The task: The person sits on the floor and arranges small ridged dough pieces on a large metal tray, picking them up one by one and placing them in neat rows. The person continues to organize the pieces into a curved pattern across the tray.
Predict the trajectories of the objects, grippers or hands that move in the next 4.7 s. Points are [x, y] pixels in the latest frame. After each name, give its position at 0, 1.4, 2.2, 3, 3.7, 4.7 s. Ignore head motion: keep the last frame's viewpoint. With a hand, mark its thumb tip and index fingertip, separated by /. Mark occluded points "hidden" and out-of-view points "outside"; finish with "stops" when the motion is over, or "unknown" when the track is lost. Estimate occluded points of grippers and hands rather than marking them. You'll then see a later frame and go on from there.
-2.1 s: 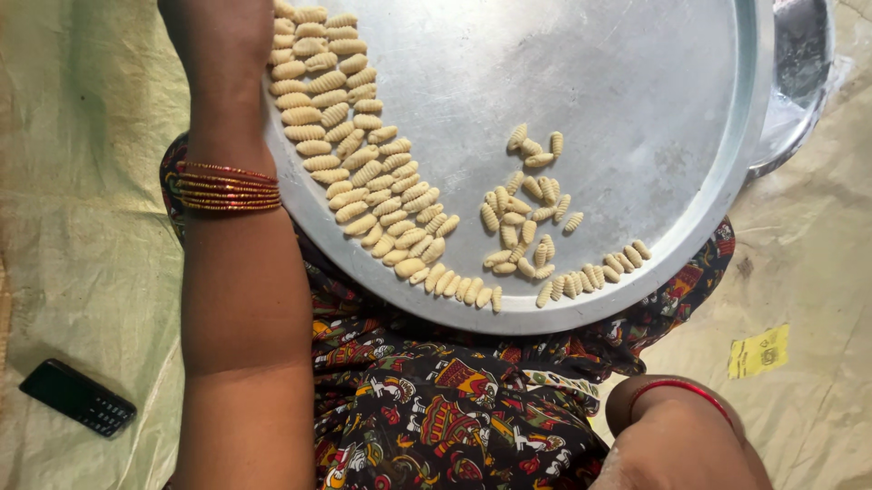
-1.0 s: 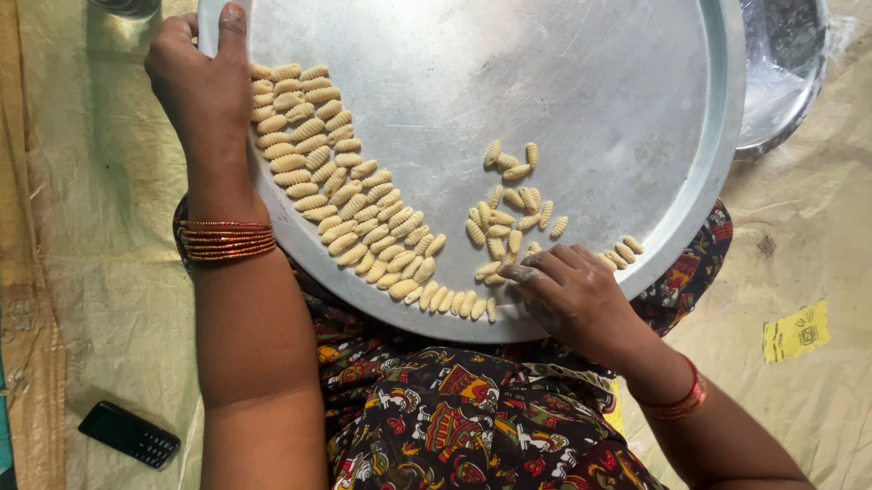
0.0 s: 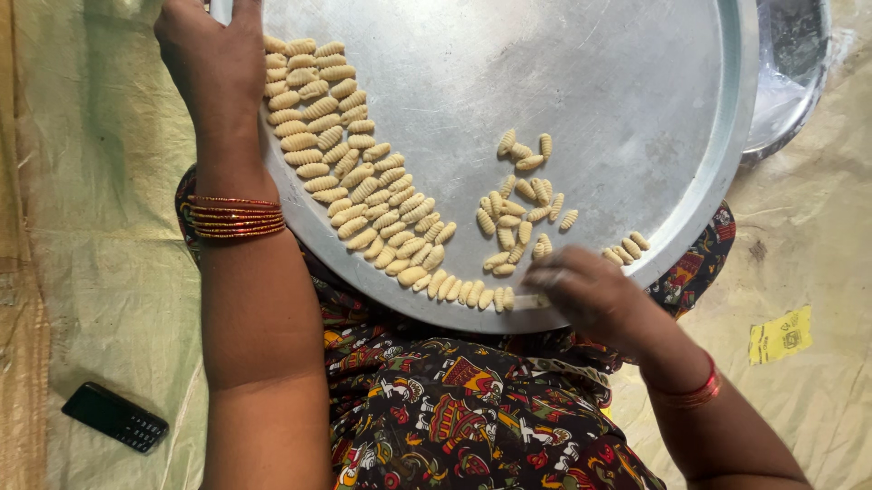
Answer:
ridged dough piece: [538, 252] [537, 252] [518, 298] stops
right hand: [537, 287]/[528, 279] [544, 262]/[545, 247] [535, 300]/[521, 286] [534, 303]/[520, 283] [548, 287]/[535, 276] [544, 279]/[536, 260]

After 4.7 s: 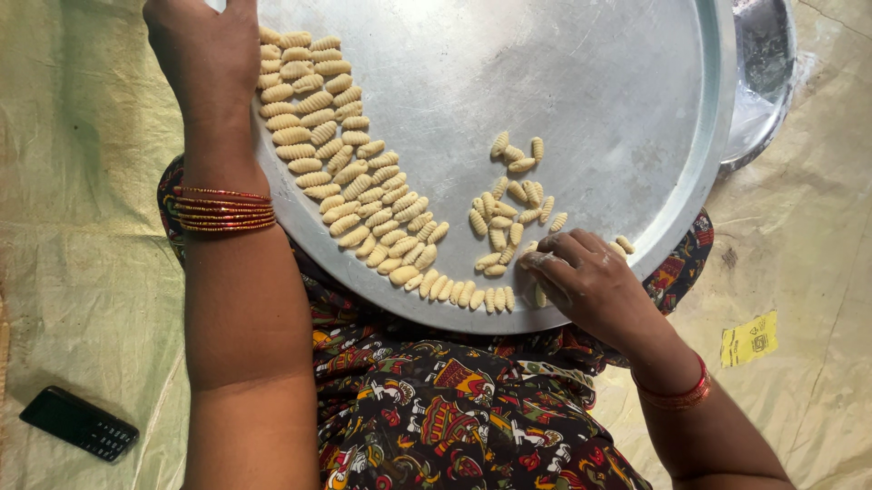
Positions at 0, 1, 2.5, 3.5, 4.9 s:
ridged dough piece: [529, 250] [517, 289] [519, 292] [520, 295] hidden
right hand: [536, 280]/[528, 261] [537, 300]/[521, 288] [524, 309]/[499, 272] [523, 302]/[508, 285] [529, 314]/[509, 296]

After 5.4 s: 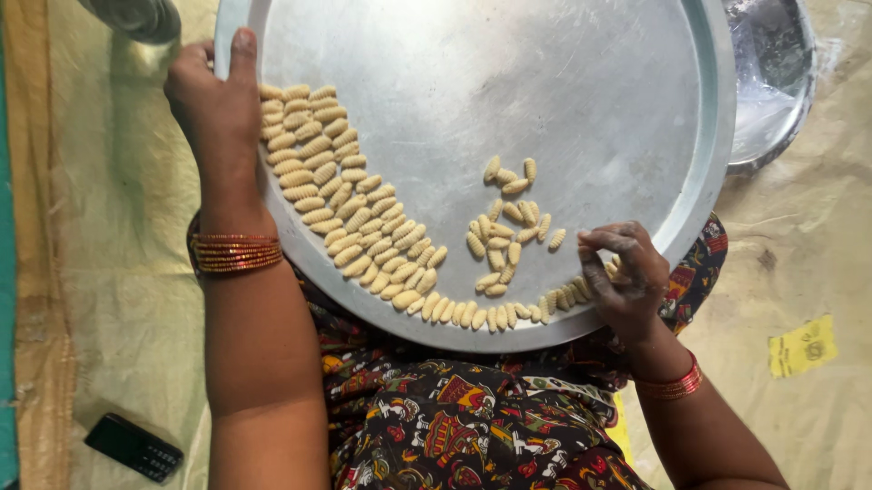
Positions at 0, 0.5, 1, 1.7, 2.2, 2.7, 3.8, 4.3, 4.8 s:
left hand: [244, 33]/[231, 54] [250, 35]/[190, 24] outside/[223, 33] outside/[231, 22] outside/[235, 23] outside/[237, 19] stops
right hand: [582, 248]/[586, 237] [568, 244]/[576, 216] [564, 245]/[569, 227] [484, 236]/[473, 212] [484, 237]/[474, 216] [481, 214]/[477, 199] [452, 284]/[435, 275] [479, 290]/[475, 277] [462, 264]/[458, 253]

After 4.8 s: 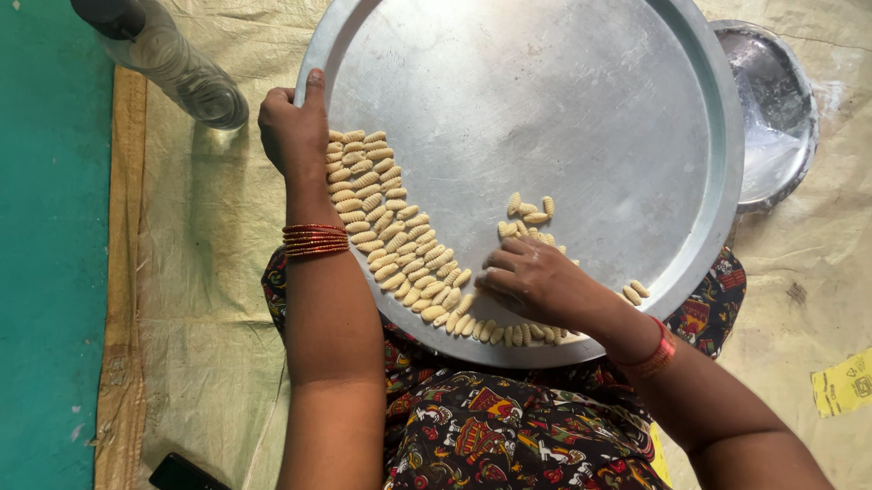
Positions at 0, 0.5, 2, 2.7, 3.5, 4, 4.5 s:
right hand: [488, 294]/[484, 283] [485, 283]/[472, 271] [497, 317]/[492, 302] [483, 292]/[472, 279] [491, 287]/[489, 278] [506, 245]/[496, 223] [486, 306]/[490, 295]

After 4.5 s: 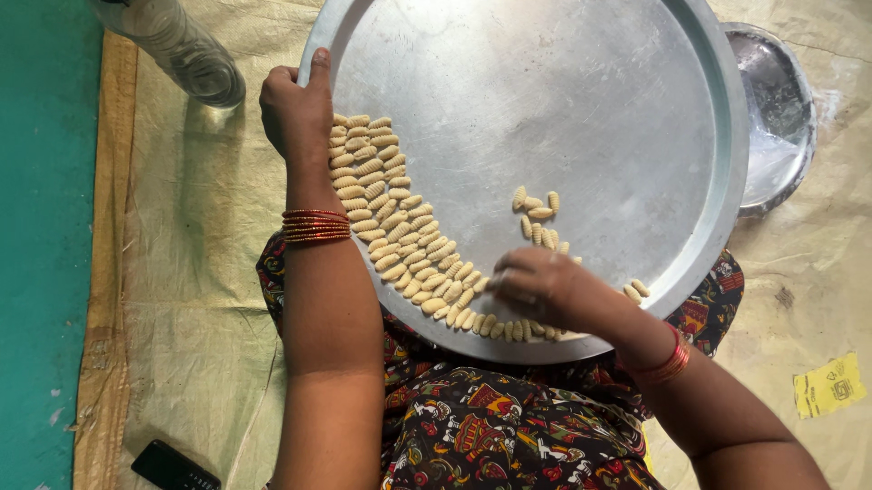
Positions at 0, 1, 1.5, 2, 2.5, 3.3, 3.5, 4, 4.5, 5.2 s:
ridged dough piece: hidden hidden hidden hidden hidden [620, 245] [597, 239] [593, 206] stops
ridged dough piece: hidden hidden hidden hidden hidden hidden [598, 219] [616, 189] [618, 205] [609, 199]
right hand: [490, 299]/[494, 289] [561, 241]/[555, 238] [589, 250]/[580, 226] [598, 244]/[595, 221] [604, 237]/[600, 217] [610, 248]/[606, 230] [611, 245]/[600, 221] [616, 217]/[611, 194] [627, 206]/[624, 185] [620, 204]/[613, 189]

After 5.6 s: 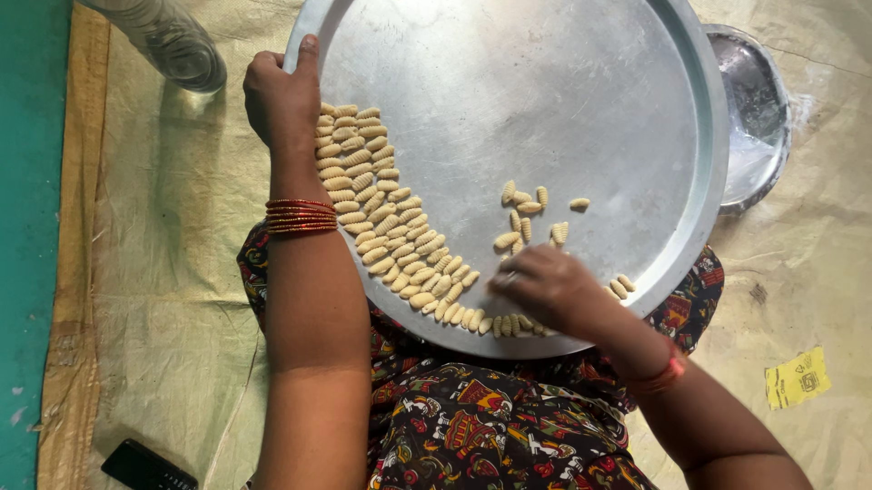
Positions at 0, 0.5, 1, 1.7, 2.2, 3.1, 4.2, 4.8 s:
ridged dough piece: [542, 240] [471, 297] stops
ridged dough piece: hidden hidden hidden [528, 275] [479, 280] stops
ridged dough piece: hidden hidden hidden hidden hidden [533, 276] [479, 306] [477, 307]
right hand: [501, 287]/[497, 283] [485, 307]/[471, 298] [524, 279]/[511, 271] [517, 283]/[521, 273] [482, 292]/[475, 282] [537, 278]/[528, 273] [503, 293]/[493, 291] [516, 293]/[514, 281]

